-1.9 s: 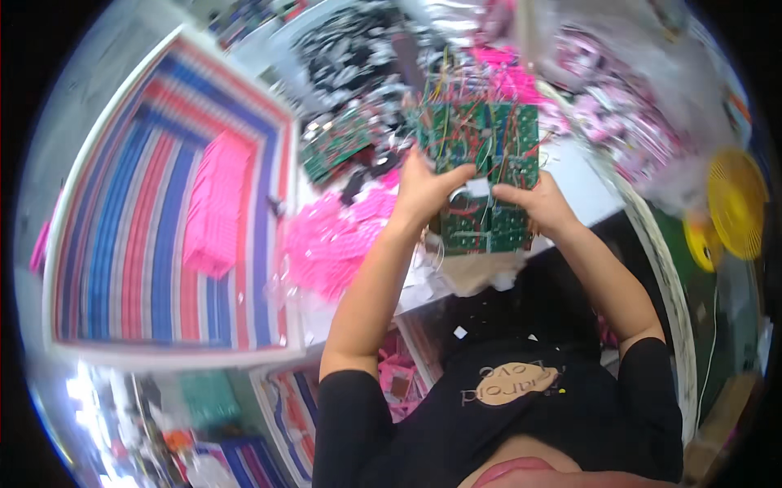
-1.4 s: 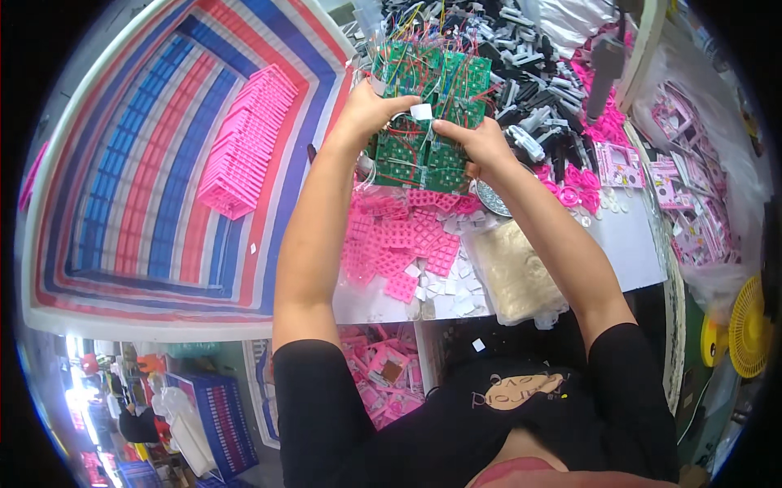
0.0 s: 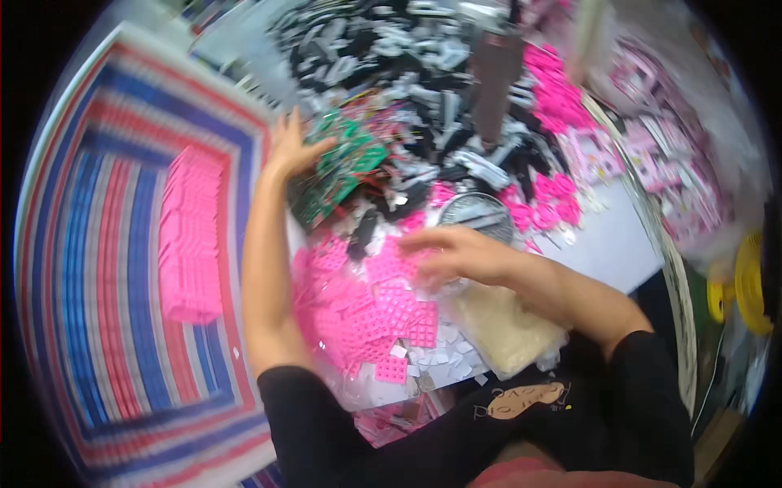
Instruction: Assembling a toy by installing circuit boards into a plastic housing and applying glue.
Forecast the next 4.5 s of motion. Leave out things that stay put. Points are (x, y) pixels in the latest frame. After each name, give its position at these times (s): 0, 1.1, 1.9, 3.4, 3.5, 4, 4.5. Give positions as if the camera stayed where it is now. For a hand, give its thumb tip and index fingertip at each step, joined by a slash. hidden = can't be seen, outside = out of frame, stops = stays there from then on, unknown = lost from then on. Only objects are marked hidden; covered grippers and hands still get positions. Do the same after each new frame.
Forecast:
stack of green wired circuit boards: (340, 168) hidden hidden hidden hidden (643, 362) (643, 362)
stack of green wired circuit boards: hidden (606, 408) (618, 413) (620, 445) (611, 440) (612, 432) (626, 446)
left hand: (332, 150)/(300, 113) (571, 269)/(585, 185) (557, 239)/(589, 196) (567, 268)/(604, 231) (564, 276)/(607, 242) (617, 390)/(649, 370) (641, 445)/(640, 425)
right hand: (423, 257)/(407, 236) (600, 419)/(608, 419) (611, 423)/(620, 422) (618, 466)/(614, 464) (611, 461)/(609, 459) (613, 453)/(611, 450) (611, 465)/(610, 459)

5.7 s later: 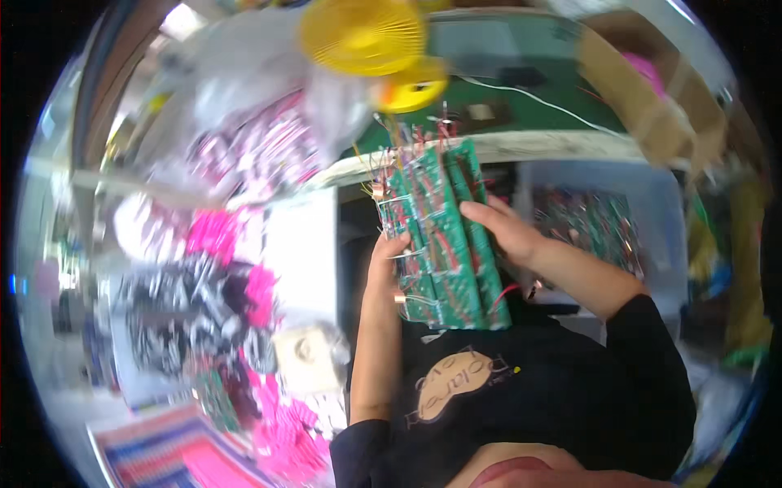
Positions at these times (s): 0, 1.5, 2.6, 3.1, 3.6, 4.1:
stack of green wired circuit boards: (442, 234) (227, 389) stops
left hand: (408, 235)/(413, 215) (235, 390)/(196, 390) (258, 448)/(225, 470) (259, 428)/(220, 442) (244, 381)/(203, 359) (263, 325)/(234, 289)
right hand: (460, 211)/(445, 195) (244, 392)/(246, 390) outside/(291, 467) (327, 461)/(319, 407) (601, 203)/(604, 209) (602, 255)/(614, 250)

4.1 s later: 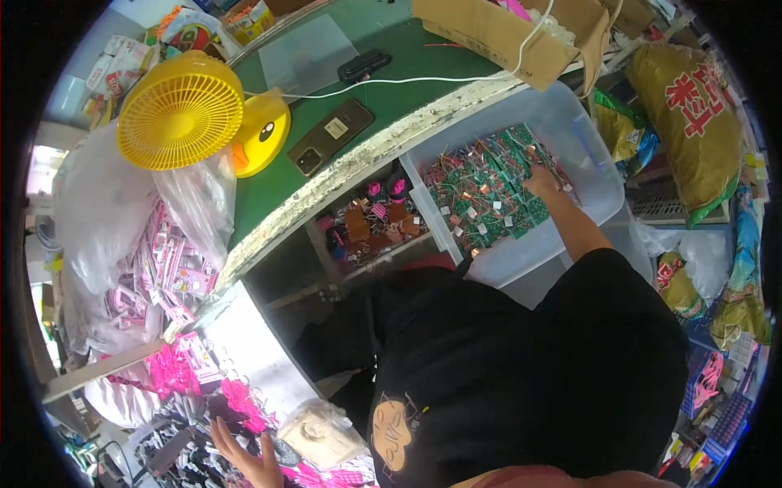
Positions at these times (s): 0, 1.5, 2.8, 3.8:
stack of green wired circuit boards: (489, 195) (477, 199) (534, 151) (433, 212)
left hand: (262, 435)/(219, 421) (278, 431)/(246, 417) (293, 414)/(267, 389) (397, 354)/(344, 291)
right hand: (522, 184)/(531, 173) (488, 203)/(488, 191) (575, 134)/(574, 134) (475, 171)/(446, 164)

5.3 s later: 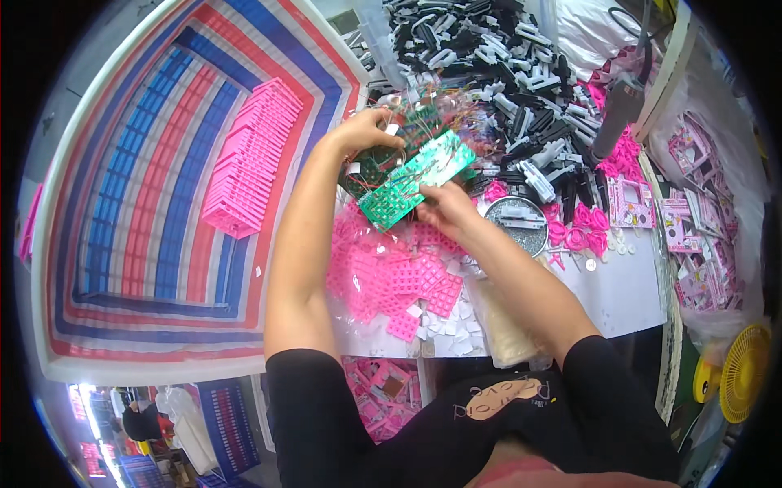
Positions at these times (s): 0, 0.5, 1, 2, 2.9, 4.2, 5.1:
round pink plastic knob: hidden hidden hidden hidden (558, 312) (539, 310) (539, 310)
pink plastic housing panel: (230, 221) (230, 221) (230, 221) (230, 221) (230, 221) (217, 224) (390, 254)
left hand: (402, 148)/(398, 126) (413, 200)/(391, 168) (414, 226)/(401, 201) (465, 241)/(459, 230) (521, 342)/(525, 322) (235, 216)/(233, 221) (348, 245)/(343, 231)
right hand: (421, 189)/(421, 185) (432, 166)/(428, 167) (536, 235)/(524, 230) (573, 305)/(574, 287) (563, 304)/(566, 299) (587, 296)/(588, 289) (695, 199)/(699, 196)

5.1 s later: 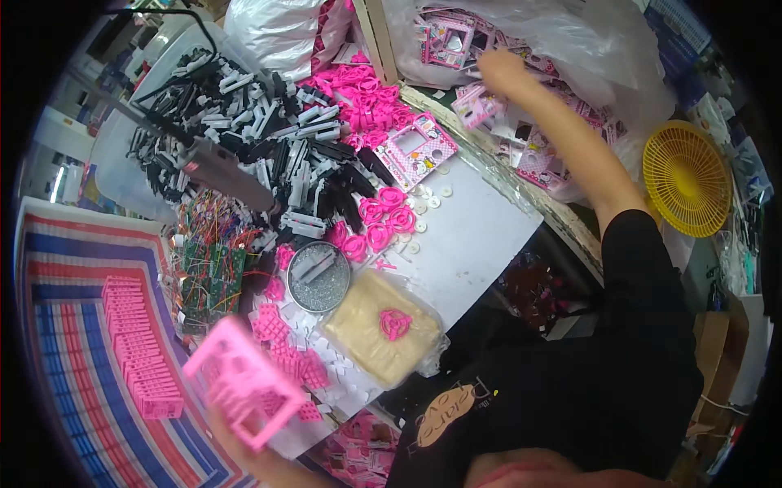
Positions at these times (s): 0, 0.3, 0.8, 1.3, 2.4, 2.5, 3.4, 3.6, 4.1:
pink plastic housing panel: (244, 381) (330, 333) (355, 315) (373, 283) (346, 342) (346, 342) (340, 350) (339, 349) (335, 322)
printed cartoon faceplate card: (450, 43) (457, 40) (455, 56) (410, 243) (350, 354) (350, 355) (347, 359) (345, 357) (340, 329)
left hand: (217, 395)/(211, 384) (298, 354)/(278, 334) (342, 341)/(331, 320) (377, 310)/(360, 287) (364, 365)/(305, 354) (364, 365)/(305, 355) (315, 374)/(306, 360) (302, 378)/(304, 362) (290, 358)/(312, 344)
right hand: (490, 77)/(494, 70) (481, 29)/(484, 31) (465, 22)/(451, 21) (427, 239)/(419, 240) (376, 368)/(349, 330) (378, 371)/(348, 332) (400, 372)/(364, 341) (403, 364)/(377, 344) (390, 341)/(372, 327)

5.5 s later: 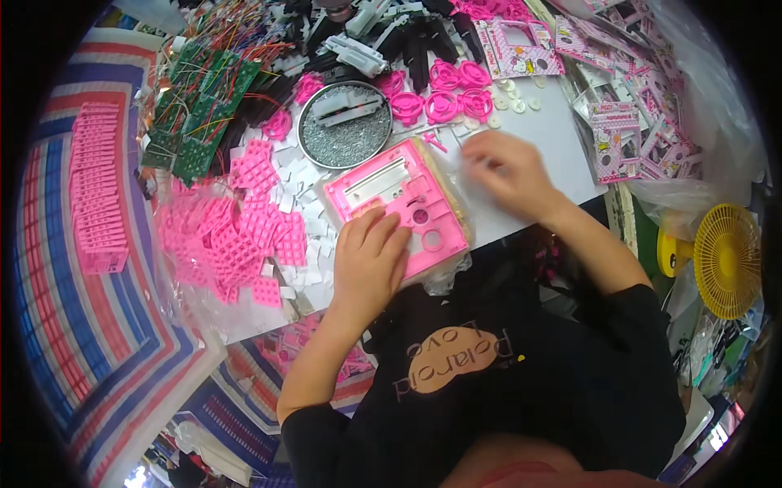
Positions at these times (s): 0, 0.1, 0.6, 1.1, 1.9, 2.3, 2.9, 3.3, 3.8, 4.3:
small white plastic disc: hidden (477, 137) (474, 165) (429, 209) (420, 214) (420, 214) (420, 214) (420, 214) hidden hidden
dark gray electric screwdriver: (332, 7) hidden hidden hidden hidden hidden (583, 129) (584, 190) (538, 161) (508, 88)
left hand: (402, 250)/(407, 228) (403, 251)/(407, 229) (427, 239)/(428, 225) (412, 253)/(408, 228) (369, 187)/(360, 176) (356, 126)/(348, 125) (426, 230)/(421, 223) (428, 242)/(423, 237) (426, 240)/(420, 222) (400, 241)/(394, 227)
right hand: (461, 179)/(459, 151) (478, 141)/(484, 127) (473, 173)/(477, 165) (441, 216)/(439, 206) (434, 174)/(439, 152) outside (470, 196)/(434, 122) (447, 262)/(433, 199) (416, 217)/(420, 179) (420, 180)/(398, 137)

